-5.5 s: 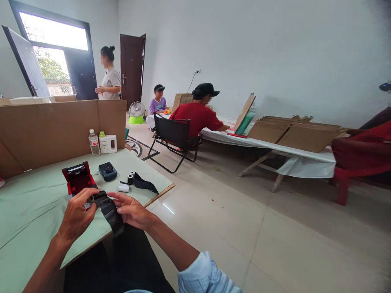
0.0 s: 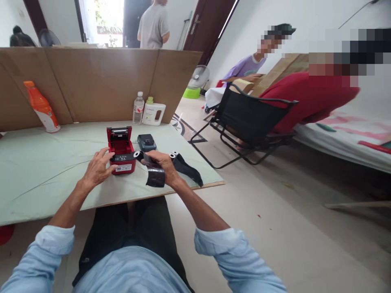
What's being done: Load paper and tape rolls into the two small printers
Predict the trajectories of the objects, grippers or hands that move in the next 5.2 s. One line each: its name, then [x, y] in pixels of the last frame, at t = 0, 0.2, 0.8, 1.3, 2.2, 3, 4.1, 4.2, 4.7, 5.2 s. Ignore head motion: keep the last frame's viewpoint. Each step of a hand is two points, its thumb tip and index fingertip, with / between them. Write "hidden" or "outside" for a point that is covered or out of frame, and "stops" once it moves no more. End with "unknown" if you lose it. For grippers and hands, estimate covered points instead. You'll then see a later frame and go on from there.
black ribbon roll: [148, 162] [146, 156] [133, 153] [127, 156] [125, 158] [124, 156] [120, 161] stops
left hand: [115, 165]/[116, 154] [115, 165]/[118, 154] [116, 168]/[120, 161] [116, 157]/[121, 151] [114, 154]/[120, 154] [115, 154]/[120, 153] [105, 142]/[109, 136] [103, 138]/[104, 126] [110, 153]/[114, 142] [114, 167]/[116, 153]
right hand: [142, 163]/[140, 161] [140, 156]/[139, 156] [132, 152]/[126, 151] [129, 154]/[123, 155] [127, 155]/[121, 155] [127, 156]/[123, 156] [126, 162]/[120, 158] [126, 165]/[120, 160] [128, 168]/[121, 165] [127, 169]/[124, 158]

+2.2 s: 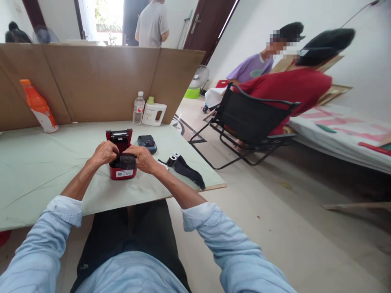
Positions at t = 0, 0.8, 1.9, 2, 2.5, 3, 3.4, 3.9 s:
left hand: [114, 156]/[120, 156] [114, 156]/[120, 155] [105, 144]/[108, 138] [103, 139]/[103, 127] [110, 155]/[114, 144] [114, 170]/[116, 155] stops
right hand: [127, 158]/[121, 157] [127, 158]/[123, 158] [126, 165]/[119, 160] [126, 167]/[119, 163] [128, 171]/[121, 167] [127, 172]/[124, 160] [131, 169]/[130, 152] [131, 169]/[130, 154]

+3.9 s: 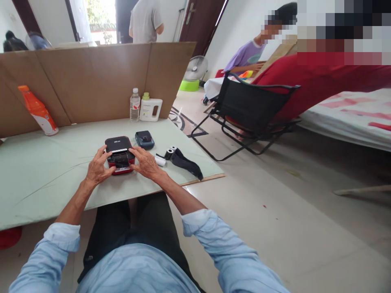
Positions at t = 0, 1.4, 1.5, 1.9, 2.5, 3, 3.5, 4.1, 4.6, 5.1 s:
red and black label printer: [120, 155] [95, 150] [95, 150] [88, 149] stops
small dark blue printer: [144, 139] [144, 139] [144, 139] [144, 139] [144, 134] [143, 135] [127, 146] [126, 151] stops
left hand: [113, 167]/[114, 153] [99, 164]/[82, 148] [98, 164]/[82, 148] [92, 162]/[76, 149] [132, 153]/[131, 141] [147, 146]/[141, 139] [129, 157]/[124, 149] [117, 160]/[114, 144] [118, 162]/[123, 147] [117, 158]/[120, 148]
right hand: [130, 165]/[127, 150] [103, 167]/[106, 149] [102, 167]/[104, 149] [97, 165]/[98, 149] [144, 138]/[145, 132] [144, 134]/[145, 136] [130, 148]/[131, 143] [126, 163]/[133, 146] stops

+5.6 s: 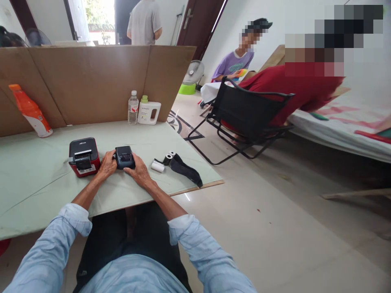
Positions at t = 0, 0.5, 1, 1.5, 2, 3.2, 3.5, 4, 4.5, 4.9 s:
left hand: [113, 161]/[117, 150] [114, 159]/[116, 146] [115, 160]/[110, 146] [115, 163]/[116, 149] [115, 163]/[117, 149] [115, 162]/[119, 149] [114, 161]/[118, 149] [116, 157]/[119, 147] [119, 160]/[121, 149] [121, 161]/[121, 149]
right hand: [125, 169]/[130, 152] [125, 169]/[131, 152] [126, 170]/[132, 153] [127, 170]/[134, 153] [128, 170]/[134, 153] [126, 168]/[131, 154] [128, 165]/[131, 153] [128, 161]/[130, 149] stops

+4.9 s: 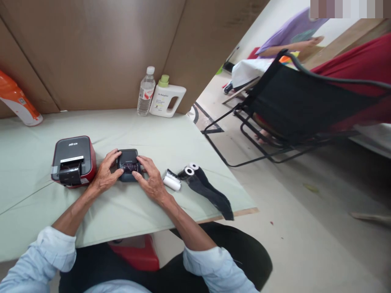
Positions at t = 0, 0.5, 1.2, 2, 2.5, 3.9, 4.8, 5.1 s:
left hand: [121, 169]/[123, 153] [122, 168]/[126, 160] [120, 171]/[125, 156] [121, 171]/[120, 159] [111, 166]/[117, 157] [116, 160]/[117, 149] stops
right hand: [134, 172]/[134, 157] [135, 173]/[133, 160] [136, 173]/[127, 167] [135, 173]/[133, 156] [134, 170]/[134, 153] stops

